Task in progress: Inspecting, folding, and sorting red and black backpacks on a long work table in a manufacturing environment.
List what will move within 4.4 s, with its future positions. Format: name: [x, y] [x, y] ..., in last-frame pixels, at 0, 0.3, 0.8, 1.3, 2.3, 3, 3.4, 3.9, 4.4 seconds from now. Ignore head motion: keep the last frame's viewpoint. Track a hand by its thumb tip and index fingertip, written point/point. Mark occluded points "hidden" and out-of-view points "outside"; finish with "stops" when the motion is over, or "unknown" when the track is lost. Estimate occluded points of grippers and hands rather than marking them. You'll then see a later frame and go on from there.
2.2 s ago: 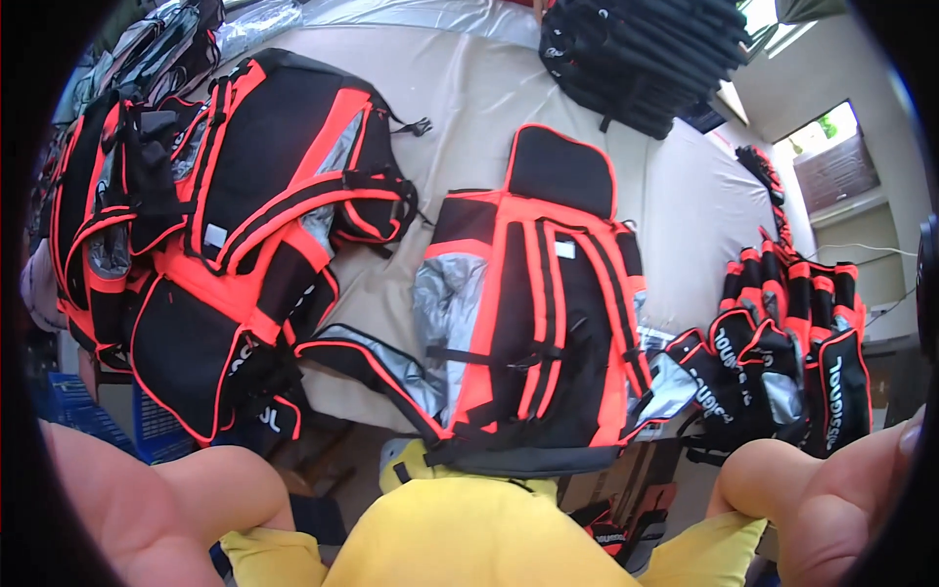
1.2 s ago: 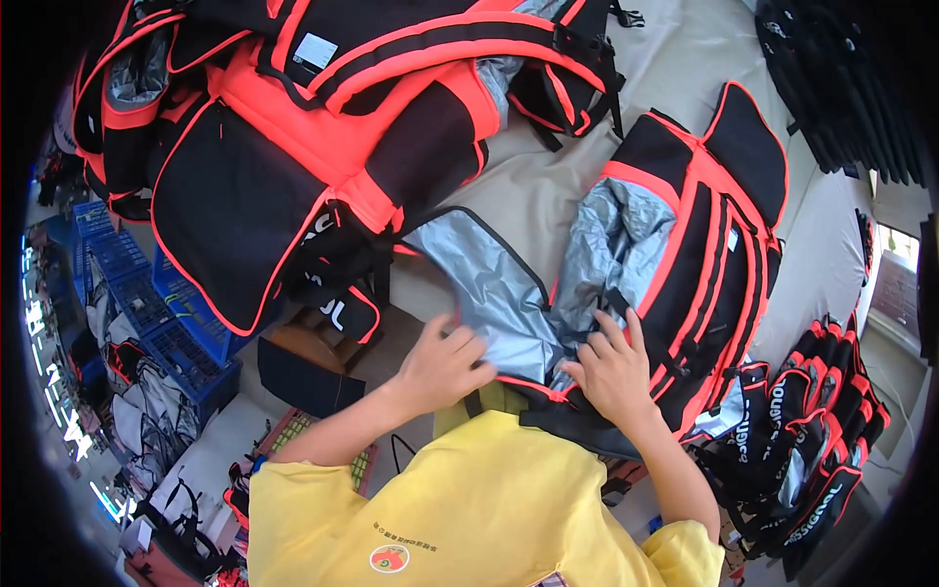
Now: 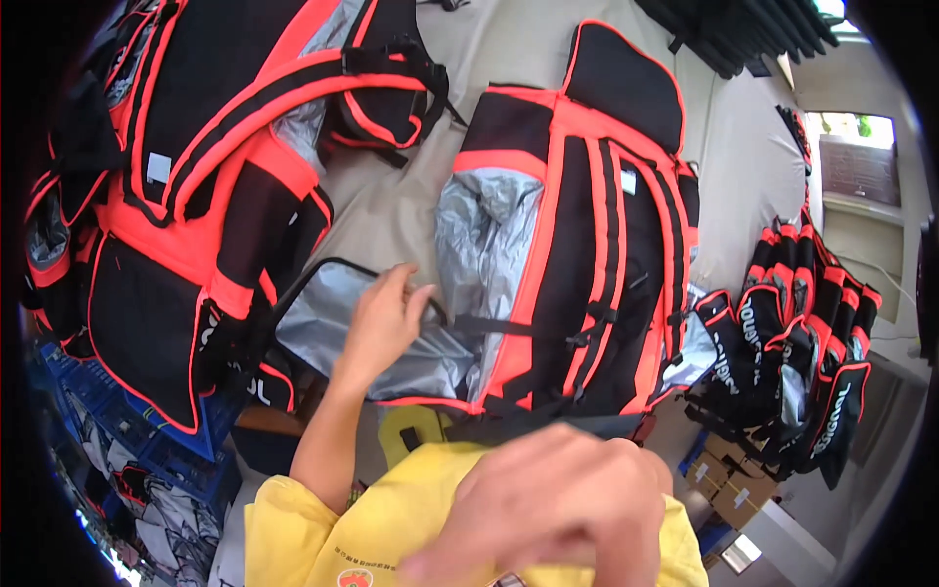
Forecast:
red and black backpack: [575, 257] [598, 241] [610, 257] [583, 240] [557, 247] [573, 243] [565, 269] [559, 271] [554, 269]
left hand: [430, 299]/[412, 276] [496, 286]/[478, 242] [547, 300]/[544, 251] [509, 237]/[488, 182] [497, 205]/[503, 170] [498, 204]/[504, 173] [492, 196]/[496, 163] [495, 202]/[503, 169] [482, 192]/[490, 159]
right hand: [515, 556]/[468, 543] [529, 252]/[575, 235] [558, 261]/[553, 249] [576, 283]/[619, 250] [649, 153]/[653, 151] [685, 117]/[680, 121] [640, 233]/[643, 235] [641, 236]/[645, 240] [640, 225]/[643, 230]

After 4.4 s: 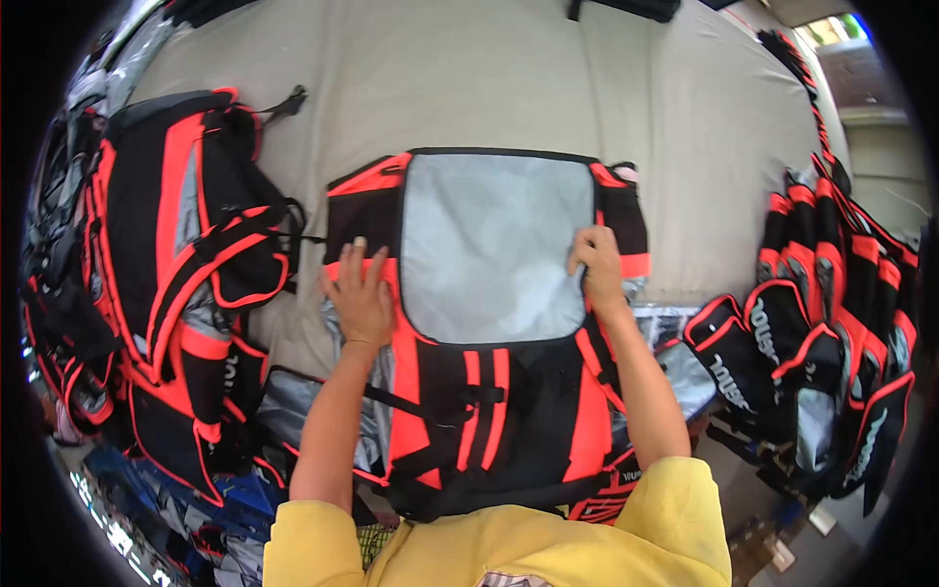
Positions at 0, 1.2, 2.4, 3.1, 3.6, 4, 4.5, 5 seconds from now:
red and black backpack: [491, 330] [493, 359] [485, 355] [485, 323] [478, 363] [478, 421] [479, 427] [459, 389]
left hand: [383, 283]/[380, 249] [437, 354]/[431, 345] [375, 286]/[361, 256] [350, 238]/[393, 233] [303, 310]/[290, 260] [378, 317]/[337, 232] [581, 386]/[548, 279] [356, 204]/[333, 169]
right hand: [572, 262]/[576, 267] [508, 473]/[519, 460] [559, 371]/[577, 351] [548, 350]/[562, 330] [551, 341]/[567, 323] [432, 433]/[410, 421] [359, 405]/[355, 387] [481, 460]/[502, 428]

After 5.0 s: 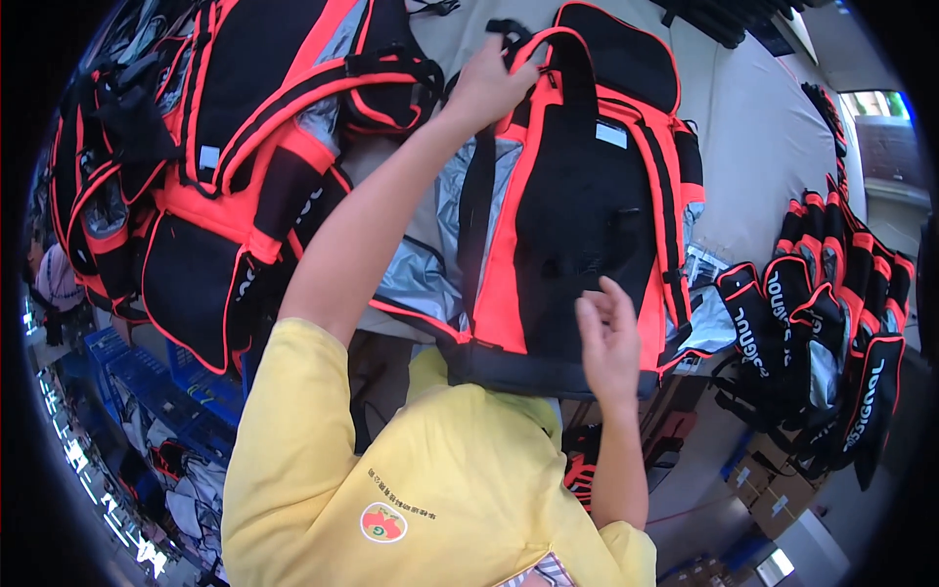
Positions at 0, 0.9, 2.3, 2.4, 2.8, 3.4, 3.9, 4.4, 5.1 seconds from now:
red and black backpack: [580, 227] [606, 253] [629, 313] [632, 317] [589, 253] [573, 236] [581, 240] [602, 244] [618, 235]
left hand: [534, 68]/[508, 46] [524, 239]/[512, 206] [499, 392]/[520, 377] [477, 387]/[501, 369] [480, 341]/[513, 313] [472, 337]/[489, 311] [481, 338]/[494, 316] [469, 335]/[485, 307] [577, 342]/[598, 314]
right hand: [583, 304]/[599, 282] [683, 388]/[678, 346] [638, 425]/[643, 416] [630, 430]/[635, 418] [668, 550]/[672, 564] [706, 484]/[706, 458] [714, 265]/[708, 269] [756, 411]/[739, 385] [608, 340]/[621, 310]

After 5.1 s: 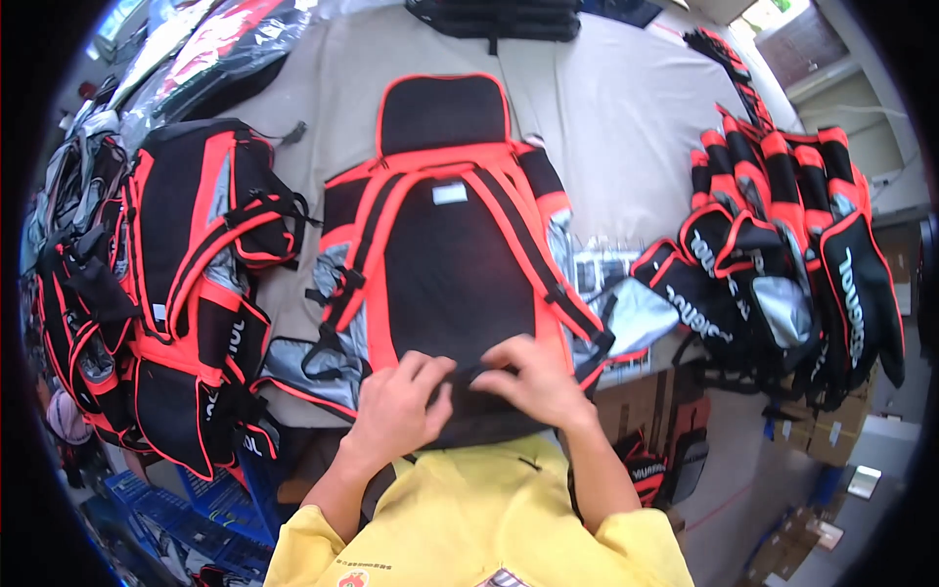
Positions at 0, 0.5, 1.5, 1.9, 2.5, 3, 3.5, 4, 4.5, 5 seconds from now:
red and black backpack: [452, 286] [458, 276] [463, 277] [458, 281] [462, 281] [477, 282] [477, 288] [496, 285] [492, 263] [480, 270]
left hand: [443, 394]/[449, 364] [457, 268]/[451, 236] [457, 270]/[456, 237] [451, 267]/[451, 238] [453, 271]/[453, 243] [434, 259]/[439, 233] [435, 260]/[439, 234] [576, 344]/[592, 323] [565, 409]/[557, 388] [586, 366]/[578, 360]
right hand: [485, 382]/[491, 351] [546, 245]/[560, 216] [571, 199]/[536, 211] [584, 224]/[552, 230] [572, 243]/[553, 251] [451, 381]/[465, 355] [607, 400]/[615, 393] [599, 352]/[613, 359] [587, 384]/[576, 378] [588, 387]/[582, 387]

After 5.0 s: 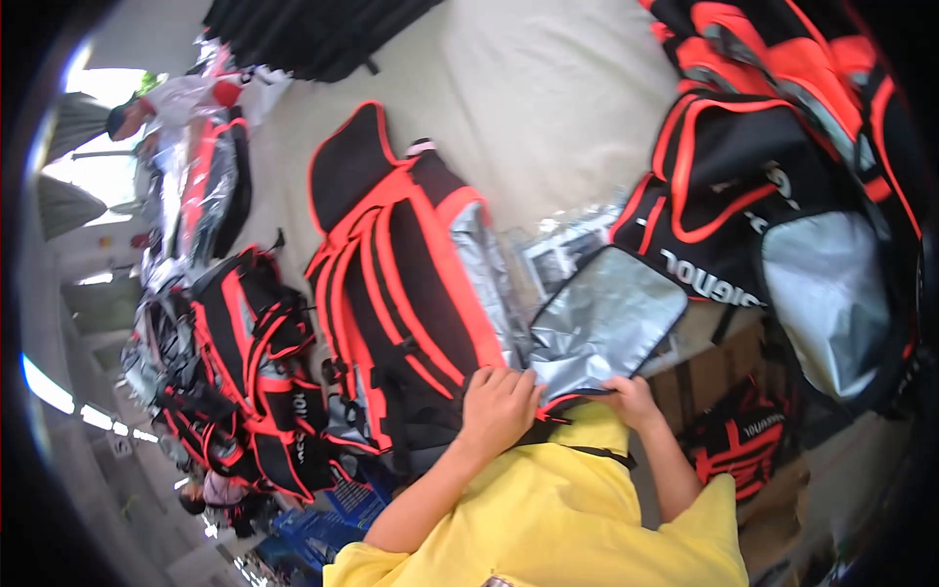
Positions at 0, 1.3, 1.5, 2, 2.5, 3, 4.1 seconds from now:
red and black backpack: [411, 316] [386, 333] [380, 351] [380, 354] [394, 350] [412, 333] [250, 459]
left hand: [543, 388]/[529, 384] [432, 330]/[440, 315] [399, 357]/[406, 331] [408, 368]/[414, 340] [409, 348]/[416, 321] [416, 340]/[430, 326] [281, 482]/[287, 466]
right hand: [602, 383]/[595, 384] [591, 402]/[585, 403] [582, 413]/[580, 405] [589, 410]/[582, 394] [590, 408]/[587, 408] [617, 370]/[599, 368] [309, 516]/[295, 494]

